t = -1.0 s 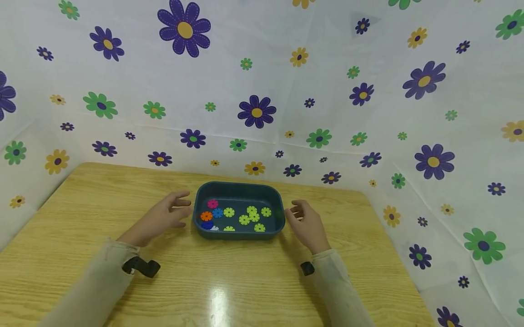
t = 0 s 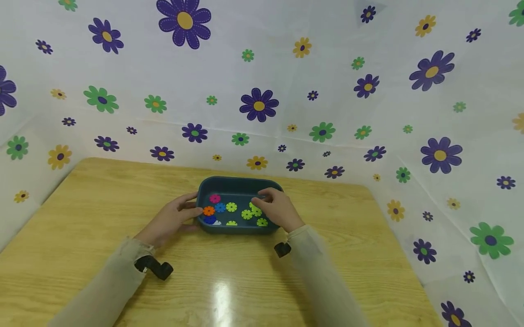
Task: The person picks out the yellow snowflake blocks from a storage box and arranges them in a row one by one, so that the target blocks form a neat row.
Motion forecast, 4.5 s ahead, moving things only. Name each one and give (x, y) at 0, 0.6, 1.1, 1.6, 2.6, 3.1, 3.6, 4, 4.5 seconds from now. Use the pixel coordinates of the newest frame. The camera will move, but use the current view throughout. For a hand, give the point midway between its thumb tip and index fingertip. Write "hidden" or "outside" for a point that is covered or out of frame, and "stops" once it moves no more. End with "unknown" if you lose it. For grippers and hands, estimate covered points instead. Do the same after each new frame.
yellow snowflake block: (246, 214) (246, 214) (246, 214) (244, 215) (257, 200) (292, 197) (301, 205) (300, 212) (299, 213)
right hand: (256, 196) (246, 207) (247, 211) (247, 213) (260, 198) (295, 193) (304, 201) (304, 209) (304, 210)

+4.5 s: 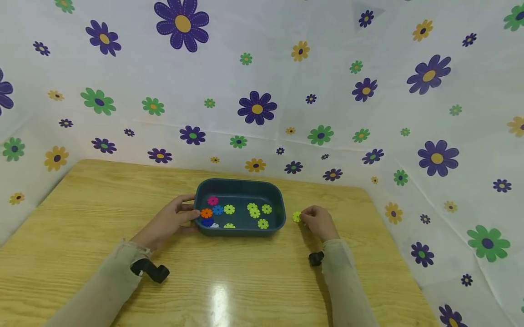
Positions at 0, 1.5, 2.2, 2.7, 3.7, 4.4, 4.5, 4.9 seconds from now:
yellow snowflake block: (229, 209) (229, 209) (229, 209) (229, 209) (229, 213) (230, 202) (233, 199) (256, 197)
right hand: (302, 213) (289, 199) (245, 202) (232, 207) (234, 215) (237, 204) (239, 201) (261, 195)

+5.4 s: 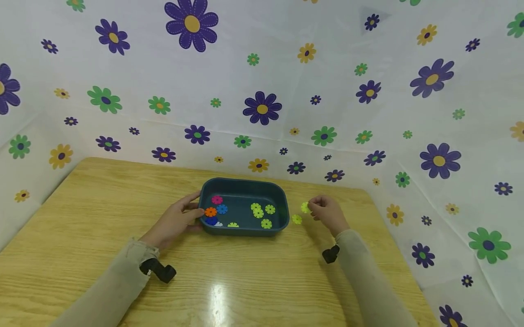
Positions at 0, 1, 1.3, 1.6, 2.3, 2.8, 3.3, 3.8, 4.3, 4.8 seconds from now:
yellow snowflake block: (306, 207) (306, 218) stops
yellow snowflake block: (258, 213) (258, 213) (258, 213) (258, 213) (258, 213) (258, 213) (258, 213) (254, 213) (250, 211) (266, 196)
right hand: (308, 203) (310, 215) (309, 216) (309, 216) (308, 210) (278, 199) (260, 209) (255, 211) (252, 207) (270, 193)

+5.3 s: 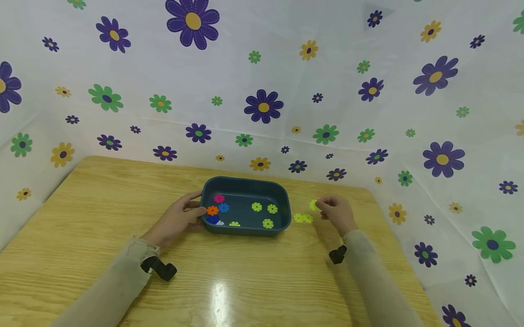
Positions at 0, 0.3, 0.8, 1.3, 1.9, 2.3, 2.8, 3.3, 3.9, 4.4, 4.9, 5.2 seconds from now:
yellow snowflake block: (314, 205) (321, 214) (316, 218) stops
right hand: (316, 201) (323, 210) (320, 216) (319, 218) (322, 216) (317, 209) (297, 198) (272, 196) (258, 202) (255, 207) stops

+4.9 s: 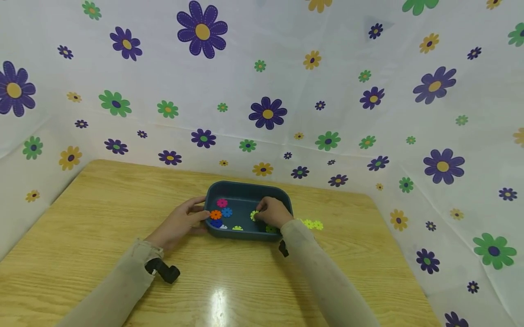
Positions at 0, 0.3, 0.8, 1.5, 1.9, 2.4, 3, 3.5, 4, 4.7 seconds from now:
yellow snowflake block: (255, 215) (252, 216) (257, 207) (319, 211) (330, 224) (328, 226) stops
yellow snowflake block: (273, 215) (273, 215) (273, 215) (273, 215) (273, 215) (273, 215) (273, 215) (273, 215) (273, 215) (260, 217)
right hand: (258, 212) (257, 211) (261, 203) (321, 208) (332, 222) (330, 223) (330, 217) (293, 201) (265, 205) (260, 215)

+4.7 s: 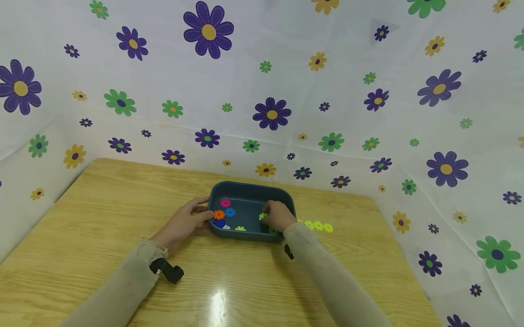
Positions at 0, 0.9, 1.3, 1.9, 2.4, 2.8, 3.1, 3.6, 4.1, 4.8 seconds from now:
yellow snowflake block: (264, 217) (257, 208) (283, 203) (335, 217) (336, 228) stops
right hand: (263, 216) (260, 204) (284, 199) (335, 214) (338, 225) (337, 226) (337, 226) (334, 220) (293, 209) (262, 219)

